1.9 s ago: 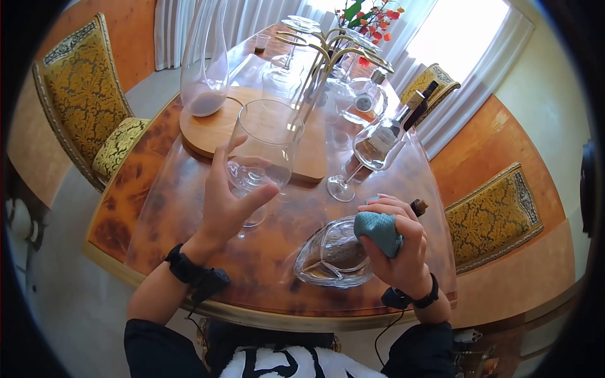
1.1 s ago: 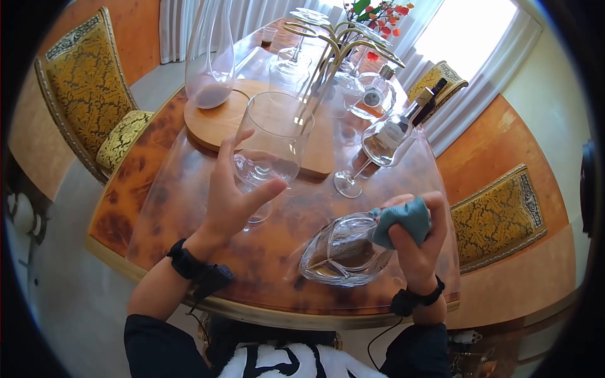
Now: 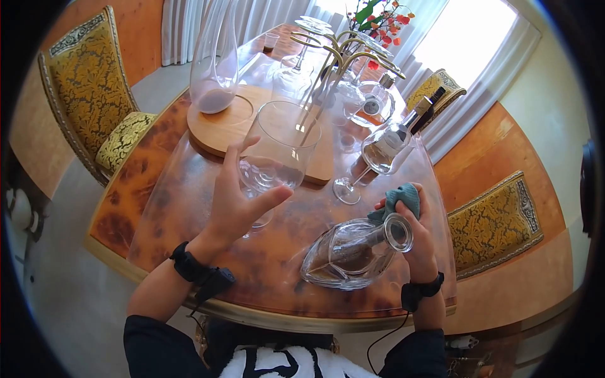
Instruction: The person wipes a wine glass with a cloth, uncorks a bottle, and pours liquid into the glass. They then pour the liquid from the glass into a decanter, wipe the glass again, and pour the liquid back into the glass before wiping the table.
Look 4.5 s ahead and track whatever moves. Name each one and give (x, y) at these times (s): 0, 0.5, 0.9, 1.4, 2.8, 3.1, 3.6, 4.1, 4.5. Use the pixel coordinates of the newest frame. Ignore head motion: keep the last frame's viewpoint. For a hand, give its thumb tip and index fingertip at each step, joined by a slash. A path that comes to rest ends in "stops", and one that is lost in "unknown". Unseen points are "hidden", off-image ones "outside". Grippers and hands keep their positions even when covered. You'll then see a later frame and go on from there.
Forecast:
large clear wine glass: (275, 156) (276, 157) (276, 158) (276, 157) (276, 158) (276, 157) (277, 159) (293, 168) (362, 191)
teal cloth: (400, 203) (386, 213) (369, 218) (369, 218) (369, 218) (369, 218) (369, 218) (416, 222) (426, 232)
left hand: (289, 190)/(259, 141) (289, 190)/(259, 140) (289, 191)/(259, 140) (292, 193)/(260, 142) (290, 192)/(260, 139) (289, 192)/(259, 139) (290, 193)/(259, 140) (311, 215)/(274, 141) (338, 232)/(378, 127)
right hand: (397, 203)/(399, 189) (389, 219)/(387, 205) (422, 197)/(422, 194) (428, 198)/(431, 188) (439, 240)/(456, 188) (381, 253)/(381, 210) (373, 226)/(371, 203) (373, 219)/(374, 205) (376, 219)/(377, 206)

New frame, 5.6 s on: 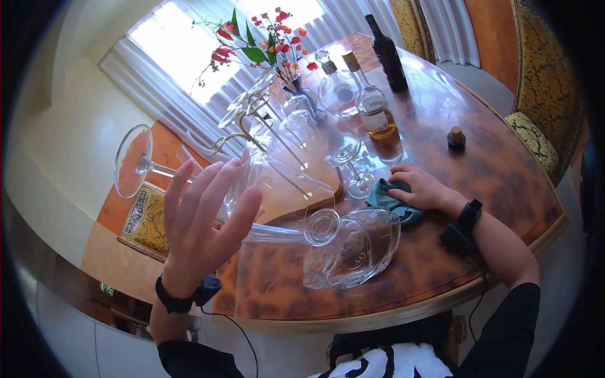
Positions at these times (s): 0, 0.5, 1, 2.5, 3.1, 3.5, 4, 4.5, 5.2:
large clear wine glass: (248, 192) (240, 195) (231, 213) (257, 215) stops
teal cloth: (390, 198) (387, 198) (382, 198) (209, 257) (165, 261) (141, 261) (177, 267) (188, 260) (153, 265)
left hand: (253, 203)/(254, 190) (243, 206)/(209, 172) (245, 234)/(220, 204) (265, 229)/(251, 206) stops

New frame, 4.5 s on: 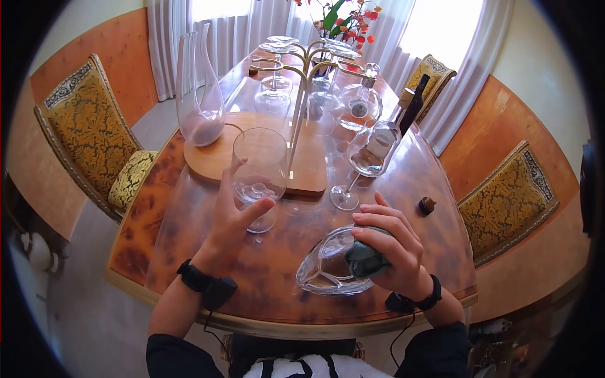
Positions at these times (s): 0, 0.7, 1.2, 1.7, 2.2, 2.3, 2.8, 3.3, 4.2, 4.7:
teal cloth: (367, 255) (394, 262) (352, 254) (338, 241) (358, 218) (360, 216) (360, 215) (365, 232) (372, 265) (401, 266)
right hand: (346, 259)/(354, 230) (375, 259)/(392, 237) (356, 256)/(352, 236) (346, 241)/(342, 234) (340, 208)/(331, 217) (343, 206)/(333, 217) (357, 208)/(354, 204) (363, 228)/(365, 216) (350, 266)/(371, 245) (388, 263)/(409, 246)

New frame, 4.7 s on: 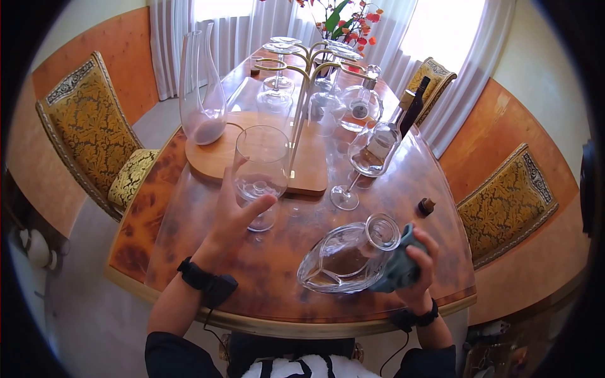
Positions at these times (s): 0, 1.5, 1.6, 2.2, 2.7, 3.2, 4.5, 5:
large clear wine glass: (261, 172) (396, 181) (399, 179) (287, 144) (272, 171) stops
teal cloth: (401, 265) (390, 235) (390, 235) (385, 233) (407, 215) (358, 237) (389, 218) (388, 220)
left hand: (273, 197)/(249, 159) (366, 197)/(428, 145) (366, 189)/(437, 159) (318, 180)/(263, 98) (280, 191)/(260, 156) (281, 195)/(258, 159) stops
right hand: (389, 261)/(410, 244) (385, 232)/(379, 222) (386, 232)/(379, 222) (383, 238)/(384, 215) (413, 213)/(412, 201) (360, 252)/(360, 223) (382, 222)/(384, 203) (383, 221)/(385, 203)

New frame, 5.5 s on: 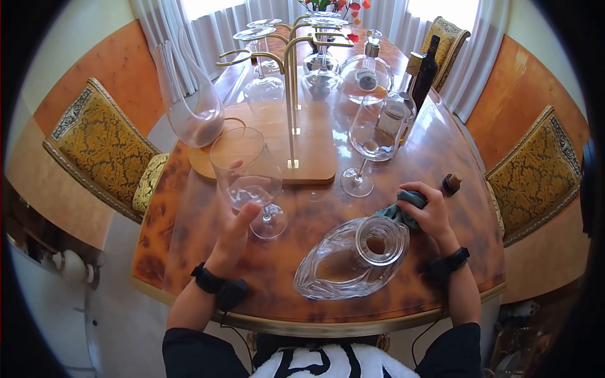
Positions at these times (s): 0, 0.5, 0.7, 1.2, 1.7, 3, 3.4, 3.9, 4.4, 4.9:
large clear wine glass: (250, 180) (253, 181) (253, 180) (244, 172) (236, 169) (235, 172) (244, 175) (240, 174) (241, 176) (246, 178)
faceted crystal decanter bottle: (352, 257) (352, 257) (352, 257) (352, 257) (352, 257) (472, 211) (487, 203) (431, 188) (412, 194) (427, 209)
left hand: (257, 204)/(240, 162) (259, 206)/(245, 163) (262, 204)/(247, 163) (246, 193)/(240, 157) (230, 189)/(232, 153) (235, 197)/(232, 156) (246, 202)/(240, 159) stops
right hand: (401, 204)/(403, 187) (404, 199)/(406, 185) (405, 199)/(407, 185) (401, 204)/(403, 188) (394, 283)/(383, 205) (504, 184)/(501, 187) (514, 177)/(515, 173) (467, 166)/(454, 149) (436, 173)/(432, 161) (452, 192)/(449, 182)

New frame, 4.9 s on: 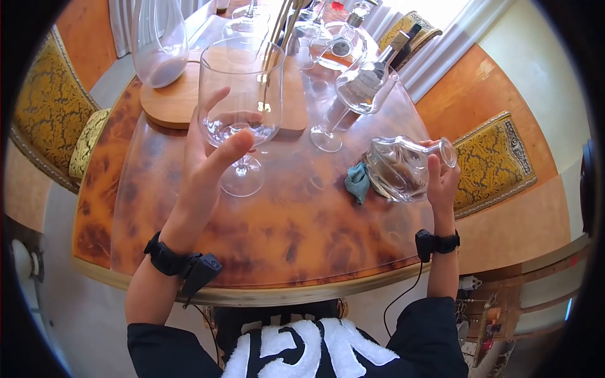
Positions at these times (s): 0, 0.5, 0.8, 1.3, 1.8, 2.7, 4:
large clear wine glass: (240, 106) (241, 103) (235, 99) (228, 95) (243, 104) stops
faceted crystal decanter bottle: (403, 168) (447, 169) (451, 149) (429, 136) (435, 134) stops
dark-capped cork stopper: (411, 153) (411, 153) (411, 153) (411, 153) (410, 152) (461, 110) hidden
left hand: (244, 128)/(231, 90) (248, 129)/(229, 90) (238, 122)/(223, 86) (231, 117)/(218, 86) (249, 129)/(231, 93) (253, 136)/(229, 96) (254, 138)/(229, 96)
right hand: (431, 154)/(427, 145) (475, 152)/(470, 155) (471, 126)/(473, 131) (444, 109)/(448, 114) (421, 149)/(419, 132) (463, 105)/(471, 106) (451, 88)/(450, 109)

